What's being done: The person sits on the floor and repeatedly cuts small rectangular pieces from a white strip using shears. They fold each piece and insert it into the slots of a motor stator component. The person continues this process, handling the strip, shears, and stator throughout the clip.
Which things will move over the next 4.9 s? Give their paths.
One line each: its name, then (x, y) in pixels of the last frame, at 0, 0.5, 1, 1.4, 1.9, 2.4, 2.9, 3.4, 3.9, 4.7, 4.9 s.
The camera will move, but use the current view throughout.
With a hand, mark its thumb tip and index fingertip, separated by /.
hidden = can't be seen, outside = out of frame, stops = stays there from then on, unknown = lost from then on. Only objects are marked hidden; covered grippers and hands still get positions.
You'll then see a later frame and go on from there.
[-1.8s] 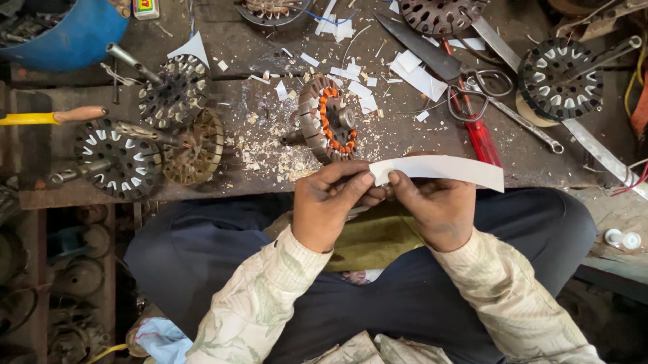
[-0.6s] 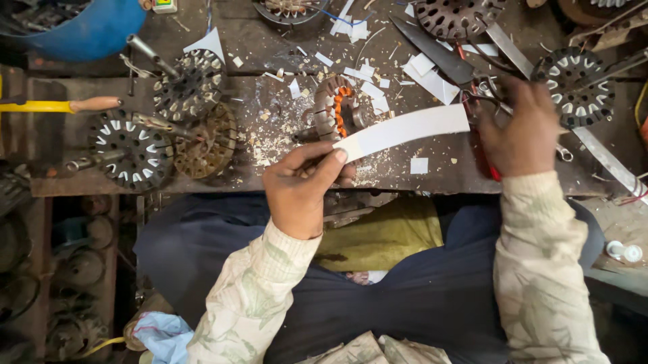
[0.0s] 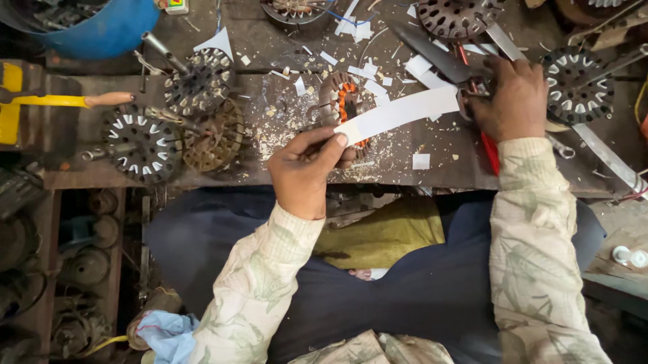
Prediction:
large metal shears: (461, 74) (480, 166) (420, 214) (424, 214) (425, 214) (552, 129) (484, 74) (468, 82) stops
long white paper strip: (399, 111) (414, 105) (453, 138) (460, 144) (453, 134) (421, 147) (421, 147) (415, 138) (417, 132) (410, 153) (407, 160)
small cream paper template: (347, 133) (358, 128) (393, 152) (401, 155) (407, 152) (410, 167) (414, 182) (419, 179) (414, 171) (404, 157) (397, 159)
left hand: (339, 141)/(337, 130) (350, 138)/(347, 127) (380, 161)/(379, 152) (389, 165)/(388, 156) (398, 159)/(395, 152) (408, 182)/(407, 152) (408, 182)/(410, 176) (412, 179)/(411, 172) (407, 176)/(406, 167) (396, 169)/(397, 156) (385, 163)/(387, 151)
right hand: (470, 100)/(488, 65) (489, 202)/(463, 184) (415, 266)/(402, 212) (406, 267)/(406, 216) (407, 259)/(408, 217) (503, 173)/(539, 139) (482, 102)/(507, 73) (418, 144)/(422, 129) (424, 134)/(426, 120) (422, 154)/(420, 144) (426, 163)/(420, 152)

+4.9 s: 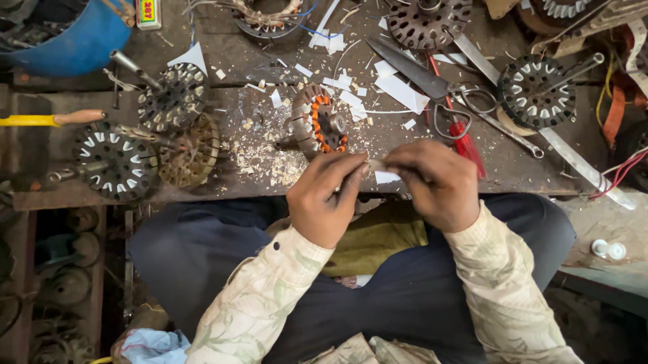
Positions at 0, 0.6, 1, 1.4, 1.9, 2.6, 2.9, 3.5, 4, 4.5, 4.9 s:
large metal shears: (435, 88) (435, 88) (435, 88) (435, 88) (435, 88) (435, 88) (440, 85) (402, 218) (401, 210) (403, 208) (410, 200)
long white paper strip: (379, 165) (391, 136) (412, 162) (416, 159) (417, 160) (396, 142) (391, 134) (388, 108) (420, 141) (421, 139) (424, 125)
small cream paper template: (371, 165) (352, 152) (373, 166) (377, 164) (378, 164) (362, 153) (354, 147) (349, 125) (379, 150) (380, 150) (393, 139)
left hand: (360, 169)/(360, 157) (347, 163)/(341, 151) (364, 173)/(363, 168) (361, 170)/(363, 162) (362, 172)/(364, 162) (353, 161)/(349, 153) (346, 156)/(343, 146) (343, 139)/(340, 127) (373, 160)/(367, 150) (373, 161)/(368, 152) (387, 148)/(381, 140)
right hand: (400, 167)/(393, 157) (397, 178)/(405, 177) (385, 170)/(386, 161) (388, 169)/(393, 155) (387, 172)/(391, 160) (489, 104)/(499, 82) (467, 115)/(464, 79) (422, 237)/(387, 211) (394, 264)/(383, 208) (386, 256)/(385, 209) (392, 245)/(395, 203)

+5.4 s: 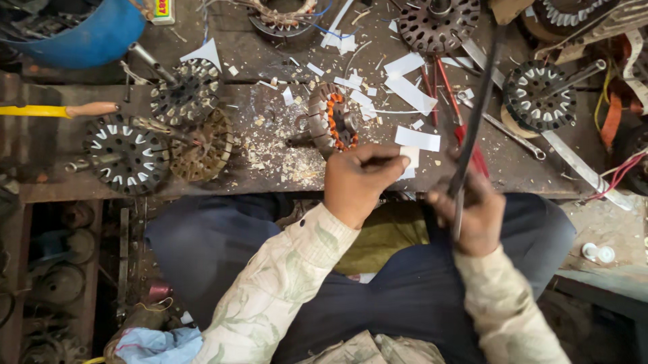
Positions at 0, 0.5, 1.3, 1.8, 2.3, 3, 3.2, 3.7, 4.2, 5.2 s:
large metal shears: (469, 147) (431, 148) (410, 170) (387, 199) (384, 198) (389, 200) (390, 201) (499, 87) (457, 100) (462, 96)
long white paper strip: (417, 140) (417, 140) (417, 140) (417, 140) (417, 140) (417, 140) (417, 140) (417, 140) (417, 140) (403, 164)
small cream paper template: (409, 157) (407, 191) (378, 157) (352, 141) (349, 139) (351, 142) (354, 143) (372, 160) (387, 174) (393, 164)
left hand: (403, 165)/(398, 158) (401, 197)/(399, 187) (371, 164)/(368, 157) (344, 147)/(339, 136) (343, 145)/(339, 135) (344, 148)/(340, 138) (348, 149)/(344, 137) (388, 174)/(393, 164) (387, 179)/(395, 160) (382, 163)/(378, 154)
right hand: (428, 197)/(451, 156) (419, 187)/(434, 141) (421, 210)/(396, 174) (390, 258)/(371, 205) (384, 254)/(371, 205) (388, 254)/(375, 211) (385, 251)/(375, 209) (473, 121)/(508, 82) (462, 128)/(479, 100) (416, 171)/(409, 163)

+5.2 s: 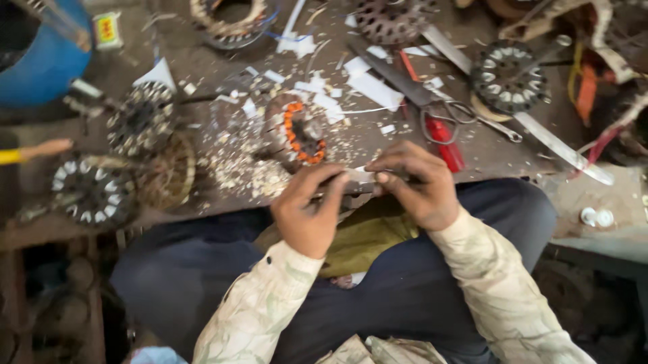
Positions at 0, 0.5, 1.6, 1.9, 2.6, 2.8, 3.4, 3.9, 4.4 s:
large metal shears: (421, 97) (421, 97) (421, 97) (421, 97) (421, 97) (421, 97) (421, 87) (375, 215) (378, 204)
long white paper strip: (364, 175) (369, 170) (384, 166) (385, 167) (388, 170) (384, 174) (302, 125) (352, 130) (378, 145)
small cream paper template: (354, 176) (340, 174) (359, 174) (361, 174) (364, 175) (359, 178) (276, 141) (327, 142) (353, 155)
left hand: (343, 176)/(338, 168) (336, 183)/(328, 173) (346, 180)/(347, 170) (349, 182)/(350, 170) (351, 187)/(351, 174) (348, 184)/(346, 174) (268, 149)/(261, 140) (320, 154)/(316, 144) (345, 164)/(340, 154)
right hand: (381, 177)/(372, 170) (357, 186)/(355, 163) (370, 182)/(367, 171) (371, 182)/(371, 172) (370, 182)/(369, 174) (374, 198)/(367, 181) (445, 118)/(455, 83) (382, 265)/(359, 217) (372, 259)/(365, 211)

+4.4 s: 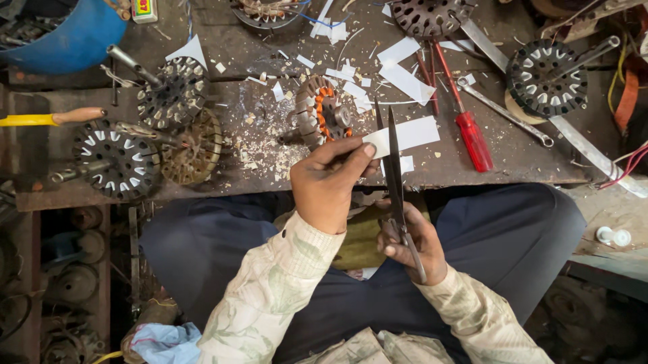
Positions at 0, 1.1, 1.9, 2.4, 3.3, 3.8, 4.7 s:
large metal shears: (396, 197) (433, 137) (398, 177) (378, 190) (386, 186) (493, 110) (471, 96)
long white paper strip: (404, 135) (402, 113) stops
small cream paper template: (377, 144) (407, 178) (363, 149) (340, 142) (348, 143) (365, 158) (391, 180)
left hand: (368, 152)/(364, 142) (392, 180)/(394, 171) (355, 156)/(353, 149) (333, 146)/(329, 139) (341, 151)/(338, 140) (382, 163)/(385, 129) (387, 180)/(384, 173)
right hand: (384, 252)/(381, 204) (414, 184)/(432, 129) (409, 220)/(381, 178) (381, 245)/(365, 201) (385, 230)/(382, 197) (460, 148)/(495, 118) (409, 127)/(408, 104)

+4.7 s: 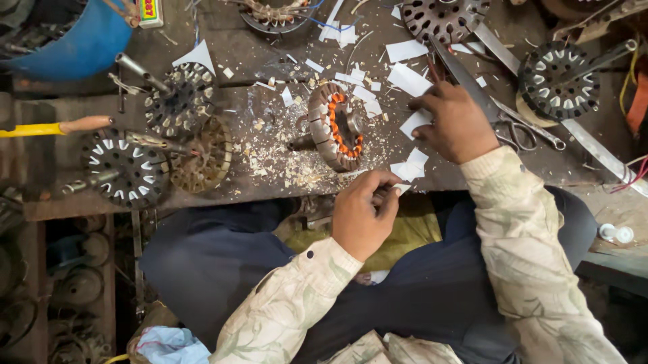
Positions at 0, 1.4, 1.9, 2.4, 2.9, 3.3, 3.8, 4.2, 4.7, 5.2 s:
large metal shears: (480, 101) (480, 101) (480, 101) (480, 101) (480, 101) (481, 105) (433, 193) (411, 194) (409, 193) (447, 169)
long white paper strip: (416, 123) (413, 166) (413, 165) (413, 166) (408, 164) (392, 152) (373, 136) (396, 151) (410, 153) hidden
small cream paper template: (401, 188) (395, 170) (397, 169) (395, 169) (392, 168) (377, 155) (358, 137) (383, 151) (387, 155) (402, 154)
left hand: (397, 188)/(394, 181) (379, 175)/(382, 165) (382, 178)/(383, 166) (382, 181)/(382, 168) (381, 178)/(379, 167) (368, 167)/(366, 156) (351, 152)/(346, 139) (373, 164)/(369, 154) (378, 165)/(376, 157) (395, 167)/(390, 158)
right hand: (417, 133)/(417, 110) (406, 179)/(409, 161) (408, 177)/(411, 161) (409, 178)/(408, 163) (427, 185)/(424, 149) (492, 139)/(510, 99) (451, 209)/(412, 196) (406, 259)/(392, 199) (393, 249)/(392, 202) (420, 220)/(430, 180)

